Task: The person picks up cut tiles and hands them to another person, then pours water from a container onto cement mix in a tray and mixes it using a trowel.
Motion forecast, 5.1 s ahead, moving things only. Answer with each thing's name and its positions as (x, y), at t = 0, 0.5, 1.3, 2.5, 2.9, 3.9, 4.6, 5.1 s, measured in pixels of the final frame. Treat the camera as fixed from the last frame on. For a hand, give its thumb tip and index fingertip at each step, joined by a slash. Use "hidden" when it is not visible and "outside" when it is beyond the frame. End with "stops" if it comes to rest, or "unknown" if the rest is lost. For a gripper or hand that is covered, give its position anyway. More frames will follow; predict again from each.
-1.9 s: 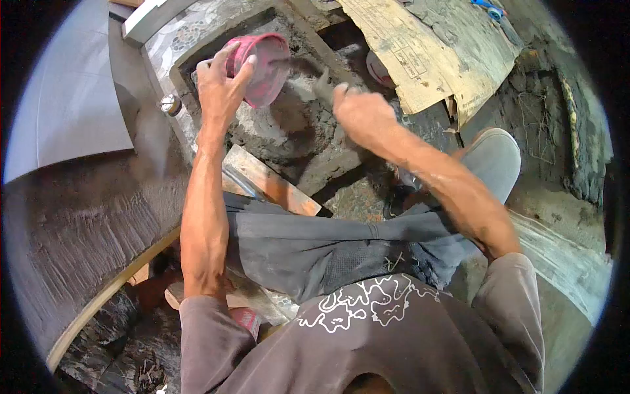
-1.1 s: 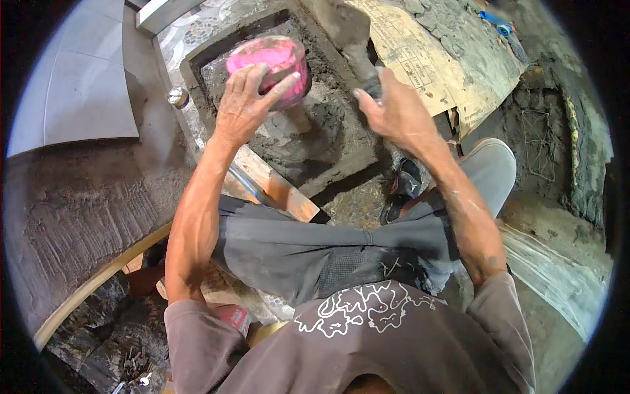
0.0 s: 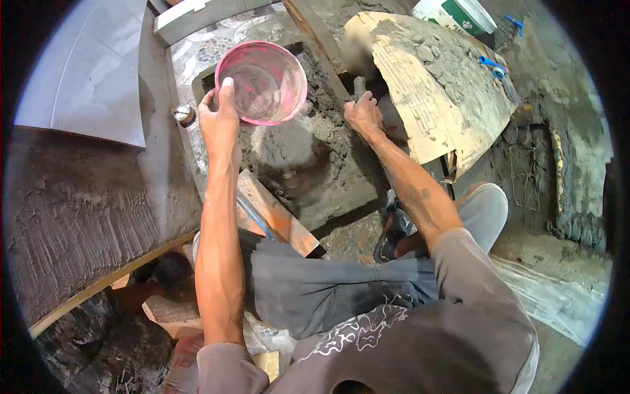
pink plastic container: (261, 84) (266, 78) (279, 57) (463, 8) (463, 7) (463, 3) outside outside
cement-covered trowel: (358, 81) (348, 90) hidden hidden hidden hidden hidden (362, 111)
left hand: (232, 80)/(219, 94) (225, 82)/(226, 90) (231, 67)/(250, 63) (329, 73)/(300, 83) (330, 69)/(305, 80) (351, 96)/(309, 96) (341, 18)/(311, 20) (311, 39)/(291, 48)
right hand: (351, 105)/(370, 95) (346, 115)/(360, 97) (346, 46)/(328, 68) (467, 13)/(468, 12) (462, 14)/(461, 16) (471, 10)/(469, 10) outside outside

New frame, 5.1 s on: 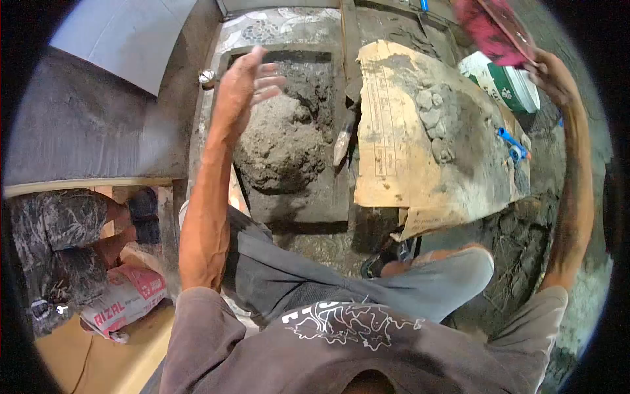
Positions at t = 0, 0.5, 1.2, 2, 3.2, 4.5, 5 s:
pink plastic container: (494, 30) (230, 100) (213, 111) (219, 110) (220, 118) (218, 106) (210, 109)
cement-covered trowel: (346, 128) (346, 128) (350, 115) (284, 151) (299, 181) (289, 138) (298, 144)
left hand: (256, 53)/(264, 54) (195, 96)/(219, 94) (188, 117)/(198, 111) (195, 110)/(200, 106) (197, 116)/(204, 109) (197, 106)/(199, 99) (188, 111)/(193, 113)
right hand: (532, 52)/(521, 48) (262, 102)/(266, 107) (338, 134)/(358, 132) (288, 180)/(298, 169) (302, 197)/(311, 198) (290, 157)/(297, 153) (303, 161)/(313, 164)

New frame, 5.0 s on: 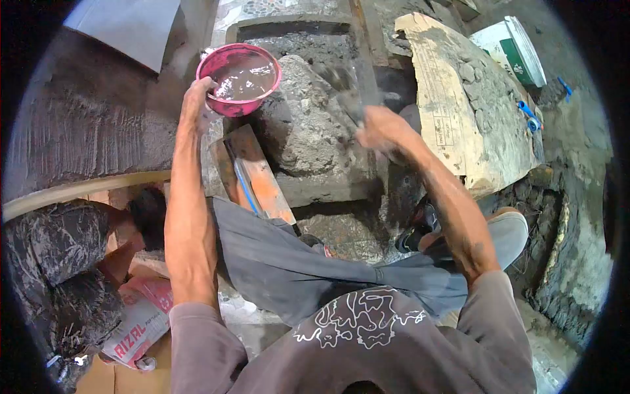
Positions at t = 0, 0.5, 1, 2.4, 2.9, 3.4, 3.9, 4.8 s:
pink plastic container: (239, 79) (237, 72) (232, 76) (247, 74) (246, 78) (257, 80) (246, 71) (237, 67)
cement-covered trowel: (350, 114) (337, 135) (305, 124) (305, 85) (301, 101) (309, 114) (324, 126) (321, 99)
left hand: (212, 81)/(216, 84) (207, 76)/(213, 77) (206, 82)/(207, 82) (221, 77)/(216, 71) (221, 80)/(216, 71) (231, 77)/(229, 70) (220, 75)/(221, 73) (212, 75)/(215, 69)
right hand: (359, 133)/(366, 135) (342, 153)/(337, 135) (321, 137)/(324, 133) (325, 117)/(328, 111) (316, 130)/(323, 129) (315, 136)/(318, 134) (328, 137)/(333, 144) (323, 110)/(334, 113)

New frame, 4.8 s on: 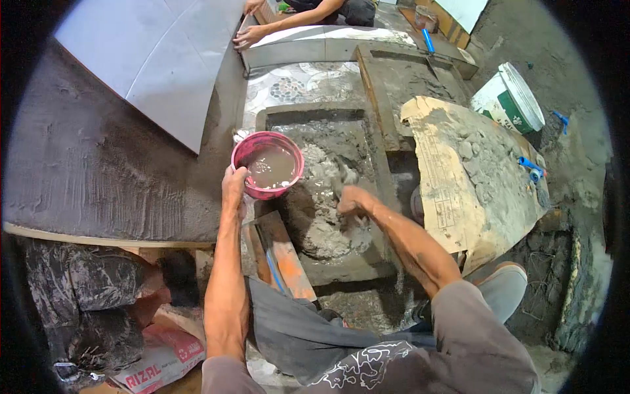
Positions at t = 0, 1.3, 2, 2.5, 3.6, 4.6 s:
pink plastic container: (268, 164) (307, 149) (292, 153) (276, 161) (269, 165) (295, 165)
cement-covered trowel: (340, 190) (353, 213) (366, 235) (328, 193) (336, 185) (367, 211)
left hand: (247, 171)/(249, 164) (284, 155)/(286, 145) (270, 158)/(272, 153) (254, 167)/(256, 162) (251, 169)/(252, 166) (281, 159)/(277, 157)
right hand: (341, 200)/(351, 202) (352, 232)/(362, 233) (360, 242)/(372, 253) (331, 211)/(335, 210) (342, 201)/(347, 200) (372, 223)/(375, 220)

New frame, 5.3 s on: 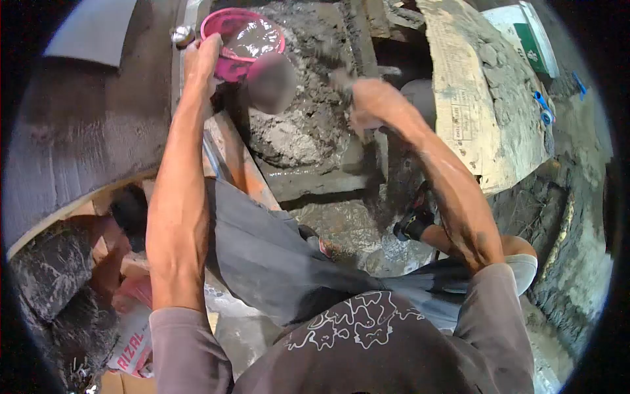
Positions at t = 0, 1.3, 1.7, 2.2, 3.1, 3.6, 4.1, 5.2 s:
pink plastic container: (243, 43) (233, 52) (237, 45) (222, 48) (208, 41) (195, 53) (205, 50) (227, 86)
cement-covered trowel: (341, 81) (357, 122) (330, 171) (321, 150) (335, 109) (304, 107) (290, 113) (336, 159)
left hand: (218, 39)/(222, 42) (205, 44)/(205, 44) (204, 40)/(205, 39) (193, 49)/(194, 48) (179, 50)/(184, 47) (165, 59)/(172, 57) (174, 55)/(178, 53) (203, 81)/(196, 63)
right hand: (356, 108)/(358, 100) (354, 156)/(365, 148) (316, 177)/(317, 182) (306, 158)/(308, 168) (341, 140)/(346, 126) (319, 133)/(321, 127) (306, 153)/(312, 142) (343, 178)/(349, 175)

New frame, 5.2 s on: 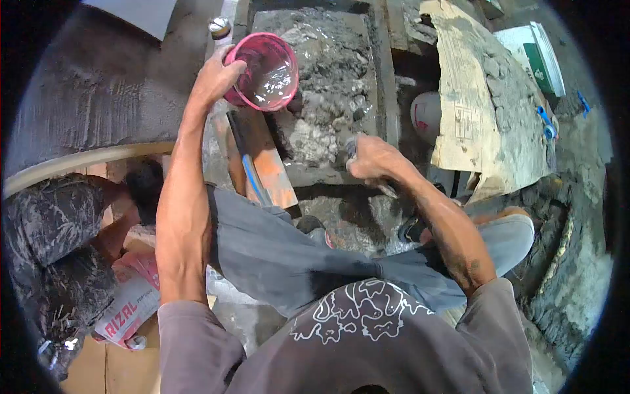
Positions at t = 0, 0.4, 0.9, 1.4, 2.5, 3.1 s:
pink plastic container: (262, 72) (271, 69) (261, 54) (269, 63) (257, 45) (239, 51)
cement-covered trowel: (350, 148) (332, 137) (328, 124) (322, 111) (331, 116) (343, 111)
left hand: (243, 64)/(236, 49) (254, 57)/(246, 41) (241, 47)/(233, 36) (252, 53)/(242, 39) (240, 37)/(222, 23) (219, 46)/(207, 38)
right hand: (356, 165)/(361, 164) (338, 154)/(345, 155) (333, 152)/(336, 144) (327, 137)/(333, 135) (332, 140)/(338, 138) (341, 130)/(346, 130)

